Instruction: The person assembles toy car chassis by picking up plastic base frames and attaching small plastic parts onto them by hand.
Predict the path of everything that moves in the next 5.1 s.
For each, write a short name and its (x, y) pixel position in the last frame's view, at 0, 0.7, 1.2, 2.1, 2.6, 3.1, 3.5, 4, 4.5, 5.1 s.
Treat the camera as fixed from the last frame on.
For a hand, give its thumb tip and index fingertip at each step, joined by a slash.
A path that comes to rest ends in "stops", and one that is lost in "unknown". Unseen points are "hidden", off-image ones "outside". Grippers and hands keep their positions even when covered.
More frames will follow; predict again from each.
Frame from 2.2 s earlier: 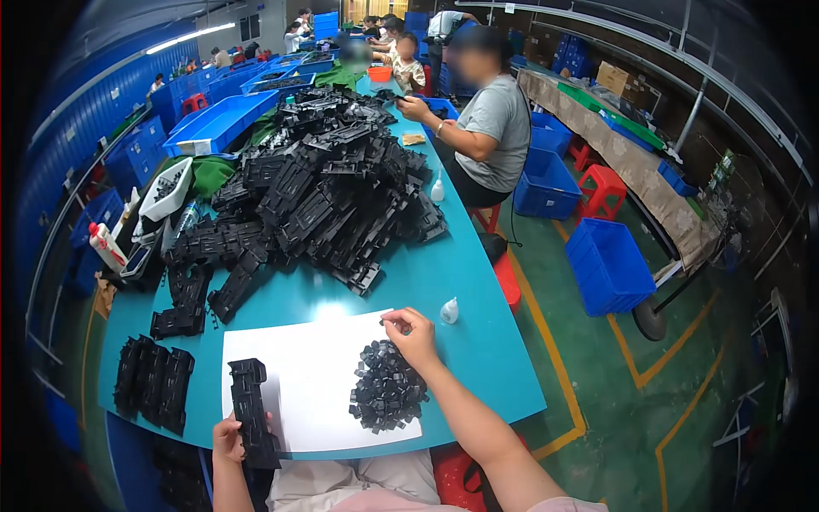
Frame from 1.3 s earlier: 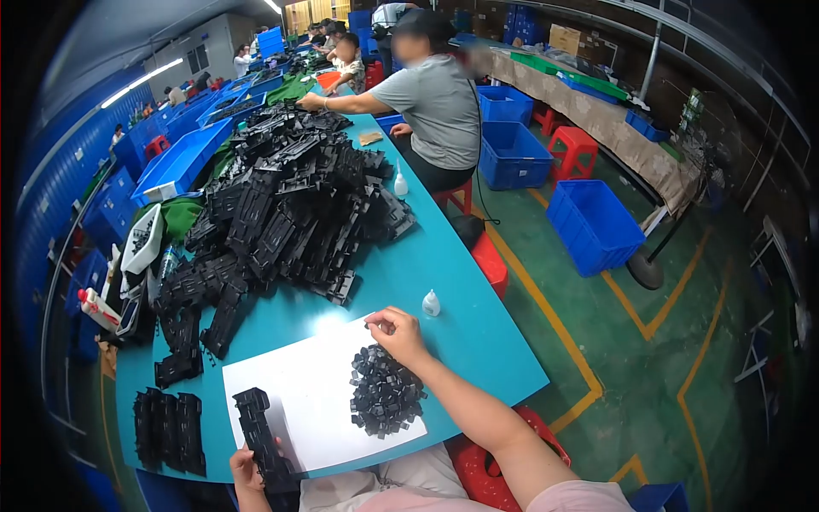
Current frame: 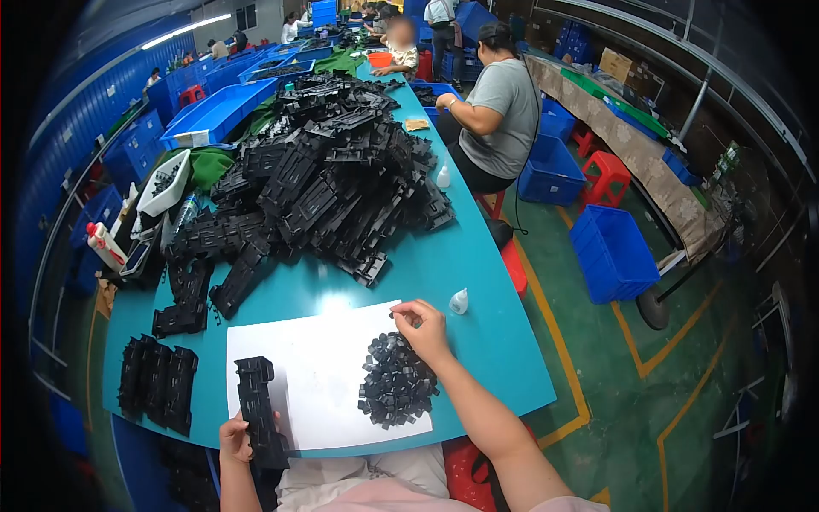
small black plastic part: (392, 314) (394, 312) (393, 314) (352, 324) (310, 356) (323, 369) (324, 371) (322, 373) (318, 374) (311, 378)
right hand: (396, 316)/(394, 311) (397, 313)/(397, 309) (396, 316)/(395, 314) (356, 321)/(354, 319) (312, 354)/(313, 349) (329, 371)/(327, 367) (329, 372)/(329, 368) (328, 373)/(326, 369) (325, 373)/(320, 370) (312, 374)/(311, 371)

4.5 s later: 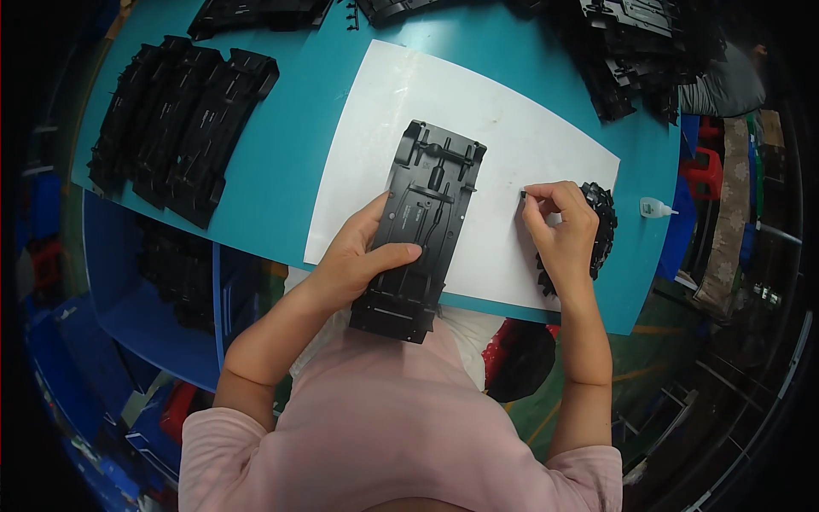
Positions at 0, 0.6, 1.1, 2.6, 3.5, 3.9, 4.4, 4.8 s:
black toy car chassis: (420, 230) (436, 247) (476, 264) (486, 269) (143, 130) (141, 121) hidden hidden
black toy car chassis: outside outside outside outside outside outside outside (281, 49)
small black plastic part: (522, 195) (545, 213) (525, 226) (507, 246) hidden hidden hidden hidden
left hand: (419, 248)/(427, 205) (441, 268)/(450, 226) (477, 302)/(494, 265) (472, 314)/(499, 253) (164, 124)/(180, 94) (136, 91)/(134, 75) outside (319, 44)/(308, 14)
right hand: (535, 200)/(533, 193) (554, 210)/(549, 202) (532, 238)/(537, 222) (523, 254)/(529, 250) (542, 243)/(553, 212) (552, 239)/(555, 220) (579, 260)/(583, 247) (600, 232)/(603, 225)

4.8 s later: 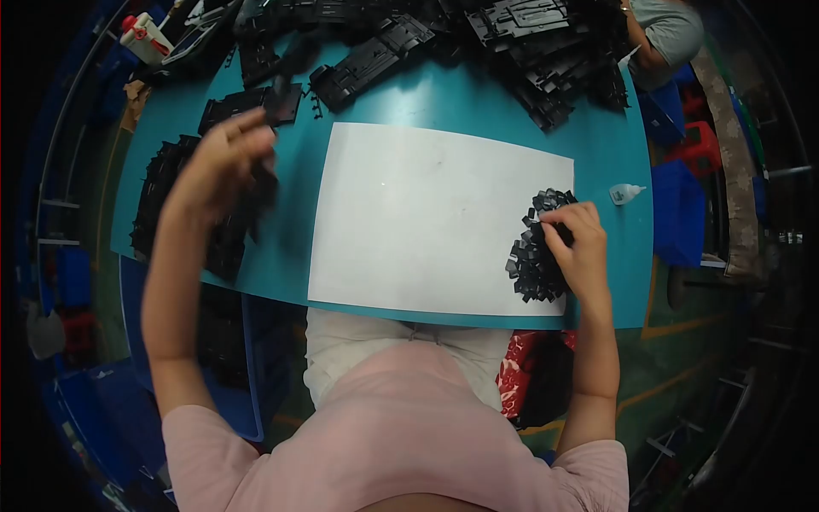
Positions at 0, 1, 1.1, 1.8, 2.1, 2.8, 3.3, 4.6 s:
black toy car chassis: (262, 147) (377, 257) (379, 260) (374, 263) (374, 262) (381, 267) (386, 272) (399, 287)
small black plastic part: hidden (530, 202) (526, 205) (483, 214) (480, 214) (471, 213) (482, 222) (445, 246)
left hand: (276, 145)/(276, 118) (382, 258)/(378, 217) (382, 259)/(380, 221) stops
right hand: (551, 227)/(551, 219) (541, 210)/(533, 200) (538, 210)/(529, 202) (495, 218)/(492, 212) (491, 220)/(489, 212) (481, 217)/(479, 210) (489, 221)/(487, 216) (462, 248)/(454, 240)

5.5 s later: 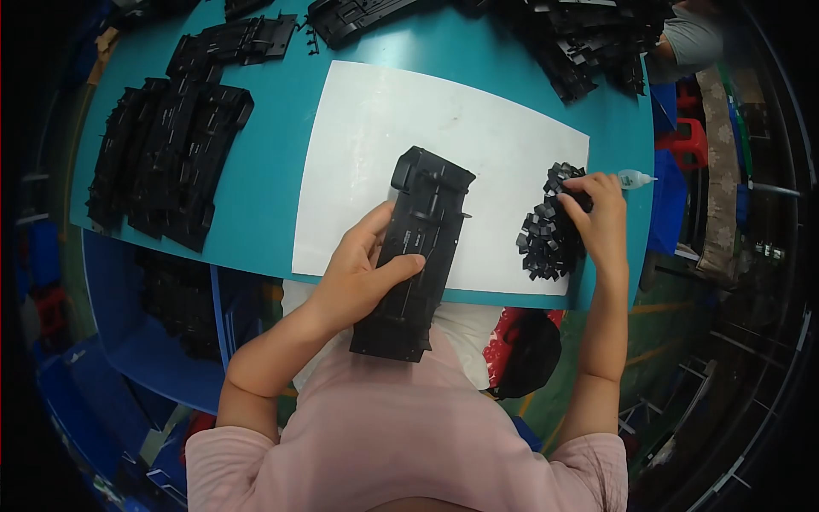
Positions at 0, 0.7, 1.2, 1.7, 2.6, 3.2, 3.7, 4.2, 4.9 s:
black toy car chassis: (413, 252) (395, 247) (397, 247) (398, 247) (400, 248) (406, 254) (419, 256) (411, 252) (424, 253)
small black plastic part: (465, 215) (438, 203) (434, 202) (434, 204) (433, 205) (438, 212) (454, 216) (444, 212) (456, 216)
small black plastic part: (562, 188) (529, 170) (505, 176) (497, 182) (491, 184) (498, 185) (507, 192) (491, 181) (492, 184)
left hand: (421, 259)/(427, 214) (397, 252)/(398, 207) (394, 248)/(396, 205) (394, 250)/(398, 208) (393, 251)/(397, 211) (396, 257)/(402, 221) (413, 263)/(419, 224) (404, 260)/(409, 222) (417, 263)/(424, 225)
right hand: (570, 196)/(573, 184) (533, 178)/(530, 170) (513, 184)/(508, 170) (507, 188)/(505, 179) (503, 188)/(500, 179) (508, 185)/(505, 180) (516, 190)/(512, 183) (504, 185)/(499, 178) (506, 192)/(501, 181)

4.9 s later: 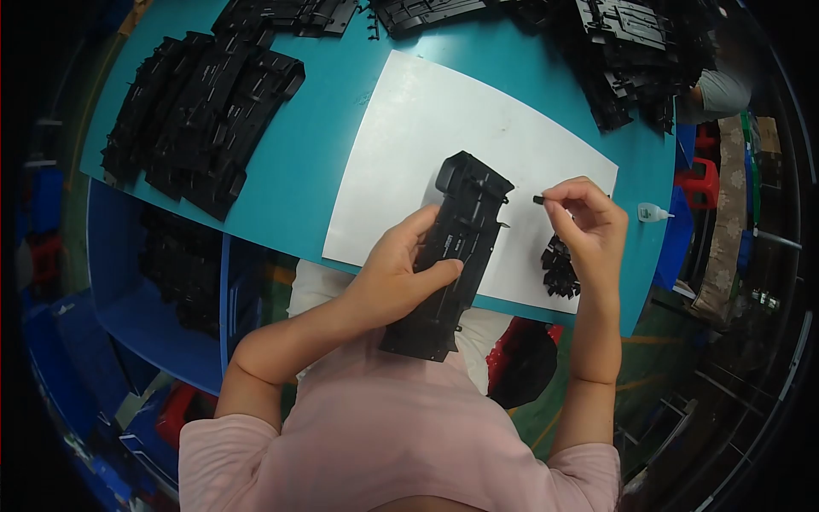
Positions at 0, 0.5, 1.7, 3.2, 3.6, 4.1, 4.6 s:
black toy car chassis: (449, 255) (465, 266) (473, 271) (282, 164) (301, 158) stops
black toy car chassis: (288, 13) (288, 13) (288, 13) (288, 13) (290, 12) outside (310, 147)
small black plastic part: (537, 200) (495, 218) (499, 230) hidden hidden hidden hidden
left hand: (461, 265)/(471, 229) (476, 285)/(478, 255) (486, 289)/(491, 254) (275, 152)/(264, 117) (261, 1)/(230, 4) outside (253, 24)/(292, 24)
right hand: (548, 209)/(546, 198) (507, 228)/(507, 217) (511, 239)/(515, 224) (541, 243)/(551, 207) (573, 253)/(581, 231) (604, 256)/(608, 241) (602, 207)/(604, 196)

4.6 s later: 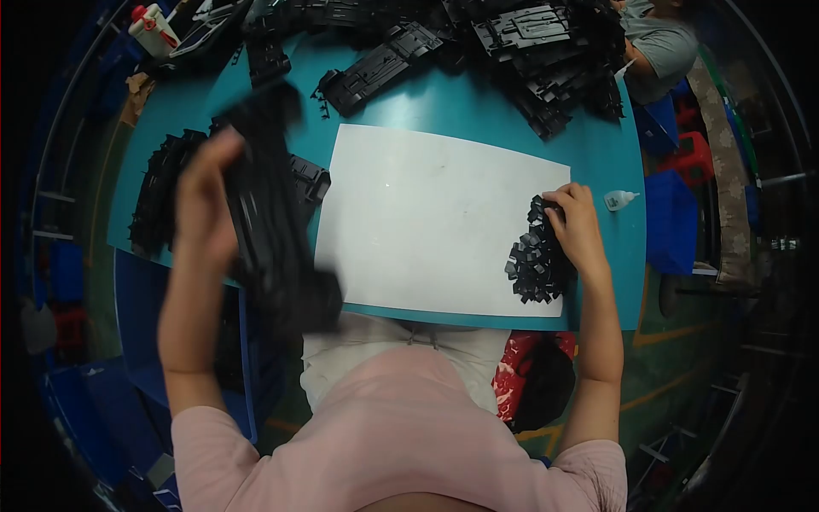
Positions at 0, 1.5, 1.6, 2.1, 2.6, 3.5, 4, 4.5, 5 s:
black toy car chassis: (273, 211) (395, 290) (395, 291) (403, 291) (405, 299) (399, 296) (404, 296) (411, 300) (408, 302)
small black plastic part: (544, 202) (472, 216) (473, 216) (450, 244) (438, 251) (475, 216) (474, 215) (443, 253) (446, 250)
left hand: (222, 139)/(247, 133) (384, 292)/(400, 247) (384, 292)/(401, 249) (391, 293)/(409, 247) (392, 298)/(416, 251) (386, 296)/(409, 254) (394, 295)/(413, 254) (401, 297)/(423, 253) (398, 298)/(420, 257)
right hand: (553, 207)/(551, 196) (483, 219)/(481, 213) (482, 218)/(480, 212) (460, 242)/(458, 235) (448, 251)/(444, 242) (486, 216)/(484, 210) (488, 214)/(485, 208) (455, 253)/(450, 245) (460, 247)/(455, 239)

